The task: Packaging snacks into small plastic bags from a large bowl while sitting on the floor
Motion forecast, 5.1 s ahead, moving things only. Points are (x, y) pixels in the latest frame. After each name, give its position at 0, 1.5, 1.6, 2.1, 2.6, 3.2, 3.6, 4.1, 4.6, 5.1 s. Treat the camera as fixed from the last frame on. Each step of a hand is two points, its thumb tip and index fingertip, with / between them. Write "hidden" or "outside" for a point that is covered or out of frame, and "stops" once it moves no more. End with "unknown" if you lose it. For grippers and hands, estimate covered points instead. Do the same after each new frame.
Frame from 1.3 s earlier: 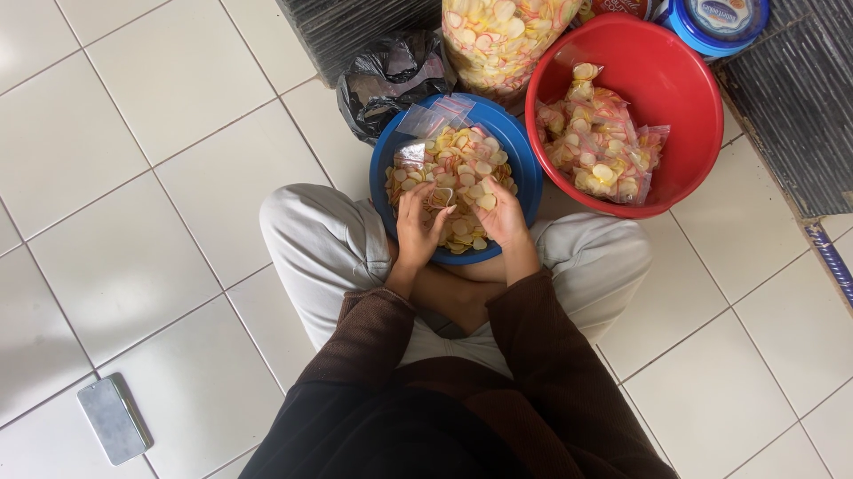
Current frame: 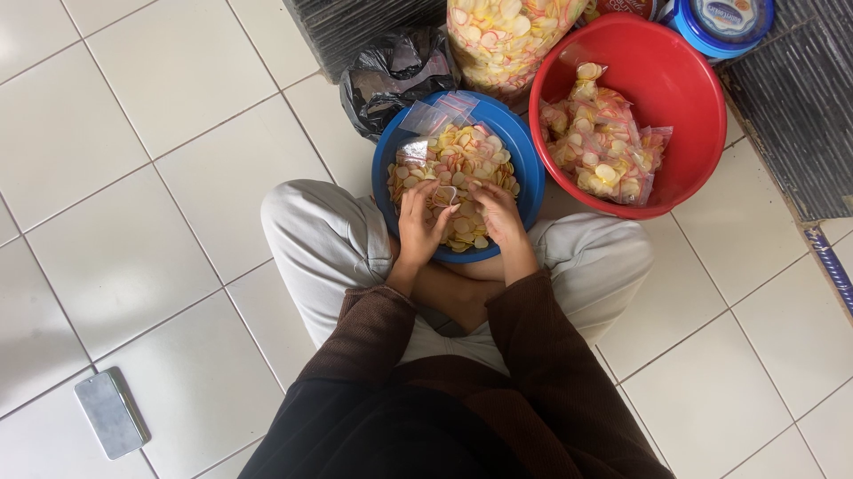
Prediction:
handful of round crackers: (480, 204) (479, 201) (472, 202) (484, 209) (475, 205) (468, 197) (467, 195) (462, 196) (456, 200) (448, 209)
right hand: (468, 185)/(466, 180) (471, 196)/(475, 190) (461, 197)/(466, 191) (488, 196)/(480, 181) (477, 201)/(478, 186) (471, 196)/(465, 177) (463, 198)/(459, 174) (462, 197)/(453, 174) (461, 192)/(448, 168) (458, 176)/(446, 152)

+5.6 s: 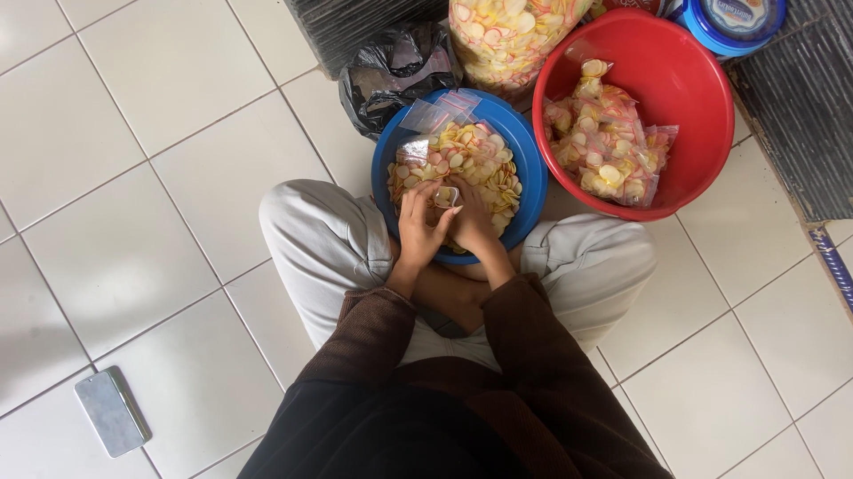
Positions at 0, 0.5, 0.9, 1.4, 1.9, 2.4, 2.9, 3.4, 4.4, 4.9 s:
handful of round crackers: hidden hidden (480, 193) (463, 190) (464, 194) (463, 194) (458, 201) (451, 200) hidden hidden
right hand: (449, 211)/(449, 183) (482, 184)/(483, 175) (481, 185)/(477, 184) (473, 196)/(474, 180) (467, 194)/(464, 179) (463, 199)/(462, 182) (460, 206)/(456, 181) (452, 192)/(444, 166) (471, 212)/(462, 198) (482, 197)/(479, 185)

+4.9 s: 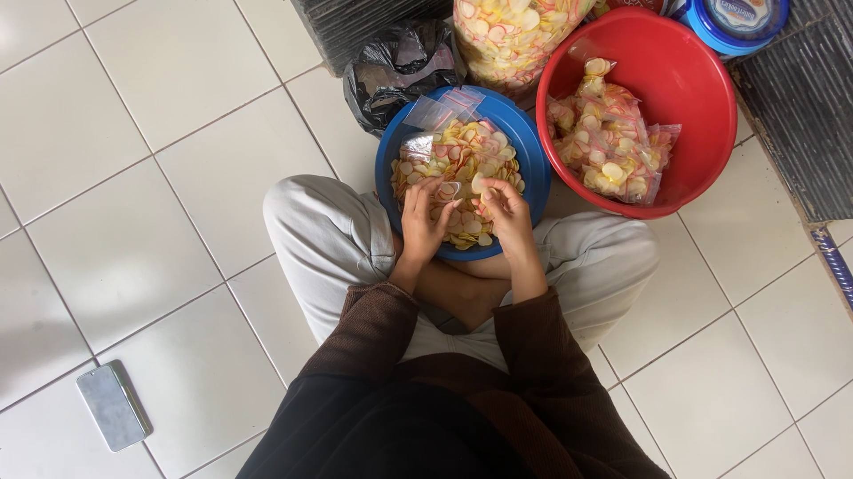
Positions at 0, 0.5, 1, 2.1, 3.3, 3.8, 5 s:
small clear zip bag: (448, 193) (450, 196) (451, 198) (454, 198) (463, 255) (475, 261) (474, 260)
handful of round crackers: (480, 186) (474, 193) (460, 193) hidden hidden hidden hidden
left hand: (460, 199)/(445, 177) (463, 205)/(447, 178) (463, 207)/(449, 179) (463, 207)/(446, 171) (459, 244)/(482, 210) (463, 258)/(484, 215) (487, 272)/(481, 234)
right hand: (485, 191)/(482, 179) (471, 193)/(468, 177) (465, 182)/(453, 166) (486, 199)/(456, 182) (468, 260)/(472, 258) (469, 266)/(472, 246) (484, 240)/(481, 243)

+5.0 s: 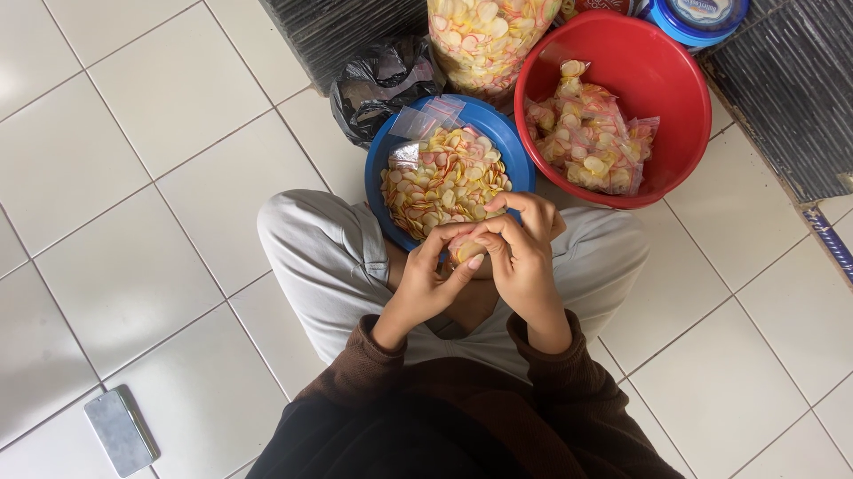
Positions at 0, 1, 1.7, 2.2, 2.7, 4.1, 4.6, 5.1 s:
small clear zip bag: (465, 250) (460, 247) (463, 247) (460, 244) (457, 241) (454, 234) (475, 231) (563, 190)
left hand: (479, 262)/(471, 227) (472, 264)/(467, 212) (471, 262)/(471, 213) (460, 256)/(464, 212) (449, 241)/(463, 211) (442, 226)/(443, 228) (476, 244)/(469, 217) (553, 196)/(536, 177)
right hand: (471, 229)/(470, 233) (470, 246)/(469, 231) (509, 231)/(509, 228) (462, 250)/(458, 234) (465, 233)/(463, 223) (471, 219)/(461, 229) (497, 210)/(488, 214) (589, 196)/(584, 201)

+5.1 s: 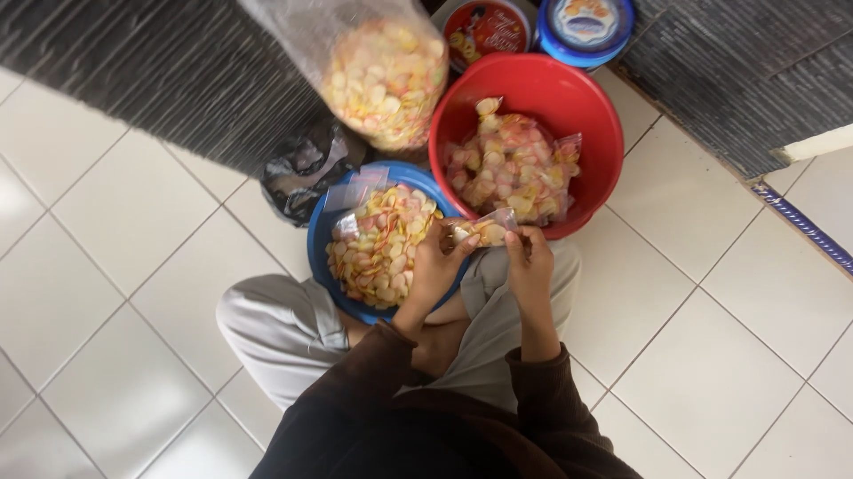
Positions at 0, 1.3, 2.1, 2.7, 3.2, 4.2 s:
small clear zip bag: hidden (417, 216) (384, 268) (384, 353) (412, 412) (360, 304)
left hand: (474, 240)/(459, 223) (406, 228)/(400, 212) (405, 272)/(378, 233) (417, 368)/(364, 307) (415, 402)/(415, 330) (365, 298)/(356, 270)
right hand: (510, 232)/(509, 236) (428, 221)/(433, 207) (412, 273)/(398, 261) (417, 364)/(396, 345) (400, 403)/(413, 399) (404, 244)/(392, 233)

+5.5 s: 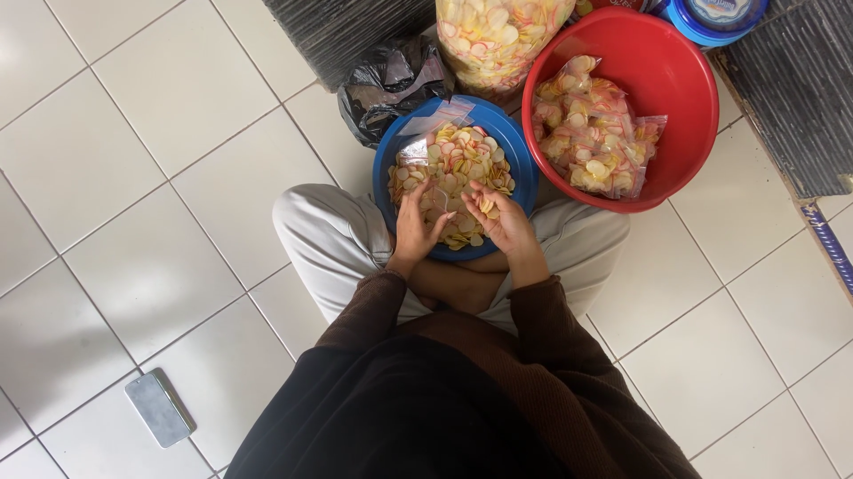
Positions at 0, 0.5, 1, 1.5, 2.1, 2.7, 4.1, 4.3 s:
handful of round crackers: (486, 205) (473, 204) (466, 204) (463, 206) (463, 205) (455, 204) hidden hidden
right hand: (485, 188)/(473, 181) (476, 201)/(464, 180) (473, 200)/(461, 180) (470, 200)/(458, 179) (473, 193)/(455, 181) (470, 184)/(456, 169) (457, 195)/(456, 190) (472, 191)/(474, 178)

